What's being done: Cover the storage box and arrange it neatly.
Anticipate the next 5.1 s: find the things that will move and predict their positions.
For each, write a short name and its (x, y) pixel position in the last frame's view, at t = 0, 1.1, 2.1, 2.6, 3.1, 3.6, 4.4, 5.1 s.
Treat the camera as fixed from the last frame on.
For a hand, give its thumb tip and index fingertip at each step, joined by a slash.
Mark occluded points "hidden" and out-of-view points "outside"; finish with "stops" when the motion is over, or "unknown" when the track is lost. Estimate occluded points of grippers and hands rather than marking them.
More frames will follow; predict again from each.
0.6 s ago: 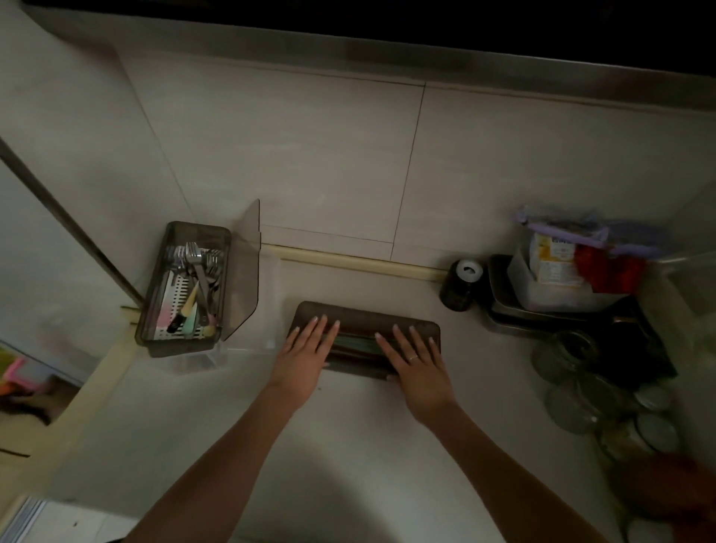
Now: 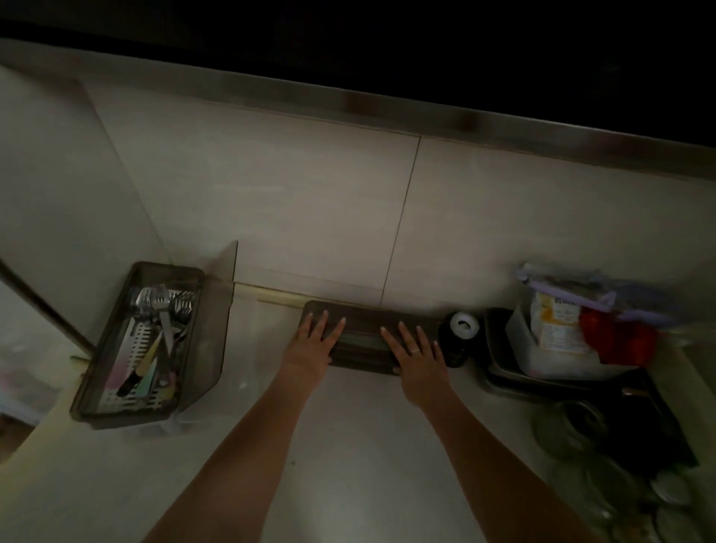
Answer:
dark smoky plastic storage box: (369, 338) (334, 351) stops
smoky lidded cutlery box with forks: (143, 345) (143, 345) (168, 338) (204, 342) (311, 317) (370, 315) (375, 319) (375, 319)
clear lidded box of chopsticks: (151, 431) (151, 431) (151, 431) (151, 431) (151, 431) (151, 431) (151, 431) (147, 364)
left hand: (330, 351)/(339, 311) (79, 411)/(89, 423) (103, 331)/(171, 326) (204, 344)/(238, 340) (281, 316)/(280, 308) (326, 325)/(310, 315) (257, 331)/(265, 290) (115, 363)/(130, 383)
right hand: (397, 361)/(388, 322) (197, 371)/(206, 343) (186, 361)/(186, 316) (181, 418)/(228, 353) (356, 344)/(380, 330) (424, 318)/(450, 310) (353, 326)/(356, 297) (253, 362)/(246, 356)

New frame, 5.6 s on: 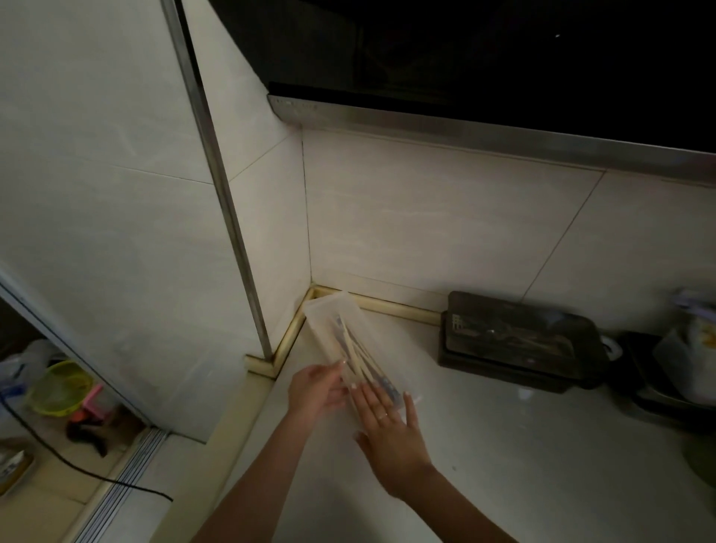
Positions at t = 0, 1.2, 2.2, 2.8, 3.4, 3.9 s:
dark smoky plastic storage box: (503, 375) (503, 375) (503, 375) (503, 375) (505, 364) (487, 356)
smoky lidded cutlery box with forks: (524, 338) (524, 338) (524, 338) (524, 338) (517, 333) (493, 325)
clear lidded box of chopsticks: (358, 356) (370, 344) (367, 304) (366, 298) stops
left hand: (344, 364)/(343, 374) (322, 382)/(324, 329) (330, 311)/(319, 275) (474, 379)/(472, 309) (465, 345)/(469, 294) (442, 350)/(441, 282)
right hand: (355, 436)/(361, 396) (405, 408)/(389, 358) (429, 316)/(430, 289) (507, 335)/(493, 325) (595, 348)/(583, 360) (570, 338)/(567, 344)

